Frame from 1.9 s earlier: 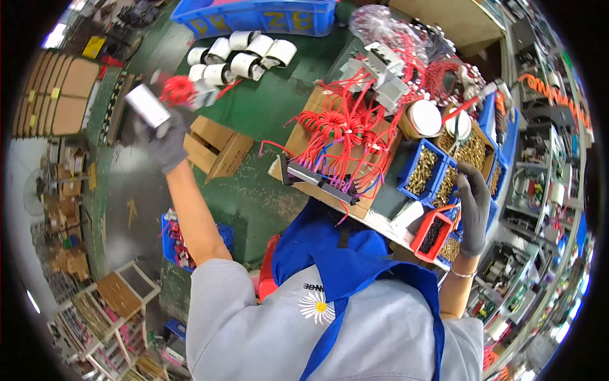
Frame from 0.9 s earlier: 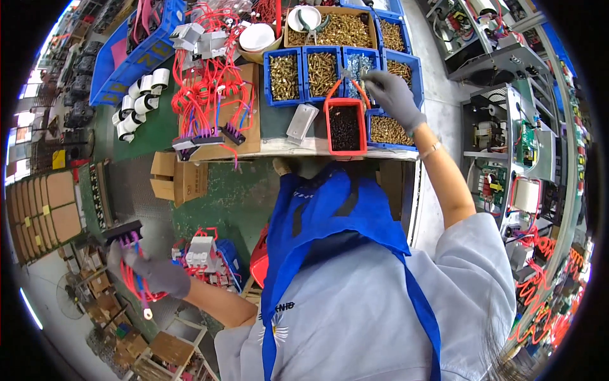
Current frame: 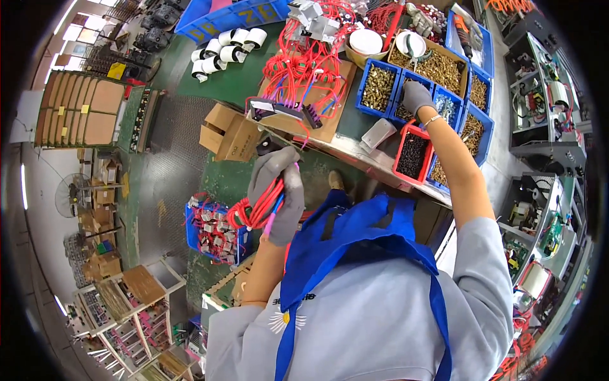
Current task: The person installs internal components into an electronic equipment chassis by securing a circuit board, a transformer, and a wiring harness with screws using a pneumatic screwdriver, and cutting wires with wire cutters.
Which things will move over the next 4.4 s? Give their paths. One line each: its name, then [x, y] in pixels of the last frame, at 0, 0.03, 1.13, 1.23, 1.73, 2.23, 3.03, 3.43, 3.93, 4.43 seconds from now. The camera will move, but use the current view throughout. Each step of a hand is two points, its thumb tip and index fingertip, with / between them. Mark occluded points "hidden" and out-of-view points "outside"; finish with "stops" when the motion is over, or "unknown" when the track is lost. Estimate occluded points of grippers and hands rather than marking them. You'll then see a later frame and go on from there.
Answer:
red wiring harness with coil and black terminal block: [259, 205] [258, 206] [286, 202] [287, 201] [292, 196] [288, 194] [299, 193] [307, 193] [352, 209] [389, 200]
small brass screws: hidden hidden [400, 110] [398, 126] [381, 161] [372, 159] [338, 150] [353, 153] [415, 167] [432, 192]
left hand: [285, 167]/[287, 155] [286, 167]/[288, 156] [329, 162]/[331, 151] [329, 160]/[332, 149] [332, 154]/[332, 141] [322, 163]/[315, 141] [332, 161]/[317, 139] [342, 160]/[334, 137] [393, 208]/[409, 198] [423, 224]/[437, 219]
right hand: [408, 94]/[406, 92] [408, 92]/[406, 91] [410, 104]/[402, 98] [406, 122]/[397, 115] [394, 159]/[385, 154] [384, 165]/[375, 155] [341, 169]/[341, 149] [354, 173]/[354, 159] [428, 175]/[419, 164] [438, 201]/[438, 184]

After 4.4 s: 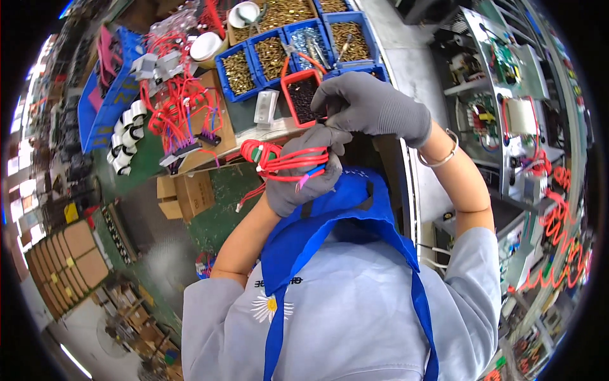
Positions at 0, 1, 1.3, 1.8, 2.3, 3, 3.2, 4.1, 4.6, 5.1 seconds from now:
red wiring harness with coil and black terminal block: [281, 160] [494, 240] [563, 282] [562, 310] [564, 299] [550, 312] [564, 297] [485, 330] [485, 327] [487, 321]
small grey transformer: hidden [415, 171] [475, 216] [540, 281] [549, 270] [536, 293] [538, 271] [509, 295] stops
pneumatic screwdriver: hidden [437, 337] [437, 337] [437, 337] hidden hidden hidden [437, 299] [457, 332] [485, 379]
left hand: [335, 154]/[344, 140] [515, 248]/[525, 210] unknown
right hand: [333, 123]/[322, 108] [463, 308]/[468, 289] [457, 337]/[462, 324] [456, 343]/[462, 334] [434, 341]/[436, 342] [451, 364]/[459, 352] [452, 365]/[461, 351] [431, 305]/[438, 306] [450, 332]/[450, 336] [497, 379]/[503, 376]

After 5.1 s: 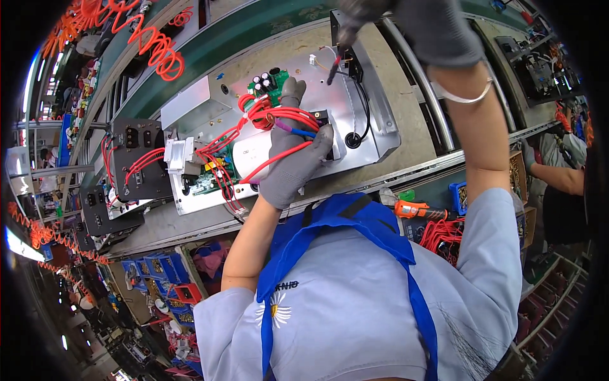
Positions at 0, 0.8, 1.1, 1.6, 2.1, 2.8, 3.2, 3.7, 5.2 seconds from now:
red wiring harness with coil and black terminal block: [269, 114] [277, 118] [277, 117] [268, 125] [275, 122] [290, 141] [289, 135] [287, 126] [281, 133]
pneumatic screwdriver: [360, 17] [284, 14] [272, 30] [253, 40] [263, 14] [220, 39] [223, 35] [198, 31] [183, 35]
left hand: [326, 130]/[289, 82] [322, 134]/[312, 116] [318, 127]/[300, 101] [317, 134]/[291, 103] [321, 133]/[291, 101] [321, 137]/[302, 116] [319, 137]/[300, 119] [315, 125]/[301, 118] [312, 127]/[299, 116]
right hand: outside [280, 54]/[275, 16] [280, 76]/[268, 38] [255, 77]/[249, 46] [265, 57]/[268, 37] [271, 93]/[257, 52] [273, 80]/[264, 55] [250, 67]/[246, 29] [236, 70]/[235, 33]

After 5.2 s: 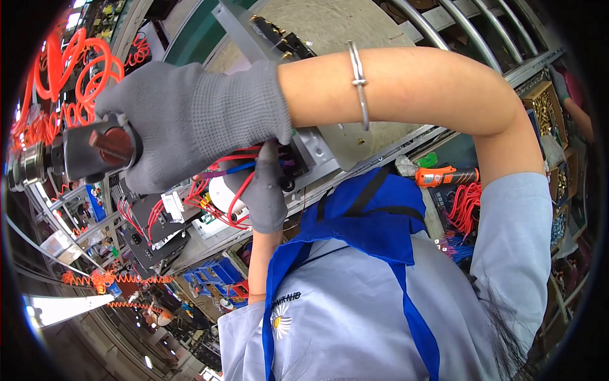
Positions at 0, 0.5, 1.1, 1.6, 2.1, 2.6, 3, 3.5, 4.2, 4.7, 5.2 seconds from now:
red wiring harness with coil and black terminal block: [238, 167] [209, 151] [204, 149] [208, 143] [206, 145] [209, 141] [211, 139] [215, 142] [231, 135] [224, 138] [224, 133]
pneumatic screwdriver: [100, 150] [93, 126] [98, 111] [96, 112] [95, 91] [106, 85] [105, 86] [101, 101] [140, 134] [137, 149] [150, 138]
left hand: [268, 144]/[251, 137] [247, 153]/[229, 132] [242, 150]/[233, 130] [246, 144]/[239, 126] [233, 145]/[228, 129] [225, 131]/[233, 121] [239, 134]/[243, 127] [257, 134]/[238, 113] [304, 137]/[262, 115] [303, 134]/[260, 114] [306, 130]/[268, 116]
right hand: [137, 179]/[122, 136] [116, 142]/[119, 111] [110, 128]/[116, 99] [120, 149]/[122, 118] [116, 127]/[122, 101] [117, 124]/[132, 97] [118, 119]/[132, 89] [116, 138]/[127, 104] [139, 166]/[114, 137] [160, 180]/[130, 166] [160, 169]/[138, 147]

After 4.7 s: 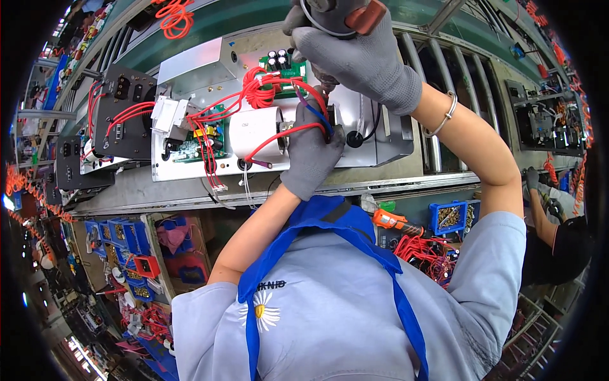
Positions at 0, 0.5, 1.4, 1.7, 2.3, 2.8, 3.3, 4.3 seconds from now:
pneumatic screwdriver: [338, 21] [328, 27] [428, 98] [408, 105] [413, 129] [393, 120] [387, 108] [376, 23]
left hand: [335, 128]/[321, 92] [338, 127]/[321, 98] [340, 154]/[316, 115] [341, 150]/[319, 116] [341, 149]/[319, 114] [339, 150]/[320, 115] [341, 151]/[324, 118] [300, 135]/[288, 108]
right hand: [298, 54]/[302, 19] [291, 49]/[288, 18] [398, 90]/[393, 27] [368, 97]/[378, 50] [362, 135]/[358, 70] [337, 125]/[344, 64] [337, 119]/[335, 73] [353, 26]/outside

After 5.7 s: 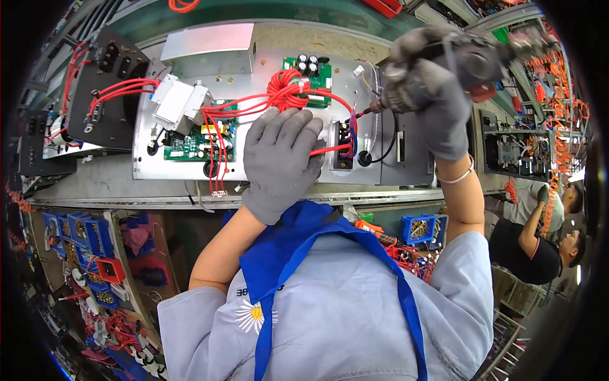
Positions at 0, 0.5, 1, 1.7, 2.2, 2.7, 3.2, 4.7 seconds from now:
red wiring harness with coil and black terminal block: [289, 91] [289, 91] [289, 91] [380, 137] [368, 60] [335, 60] [381, 92] [340, 78]
small grey transformer: [181, 103] [181, 103] [179, 92] [422, 20] [437, 17] [454, 64] [428, 58] [401, 129]
pneumatic screwdriver: [447, 74] [467, 99] hidden hidden hidden hidden hidden hidden
left hand: [317, 149]/[318, 123] [195, 138]/[146, 129] [186, 93]/[173, 84] [450, 30]/[525, 41] [347, 46]/outside [328, 68]/[309, 30] [361, 106]/[367, 76] [387, 151]/[379, 113]
right hand: [431, 71]/[427, 25] [451, 99]/[454, 95] [391, 143]/[398, 146] [393, 42]/[392, 7] outside unknown

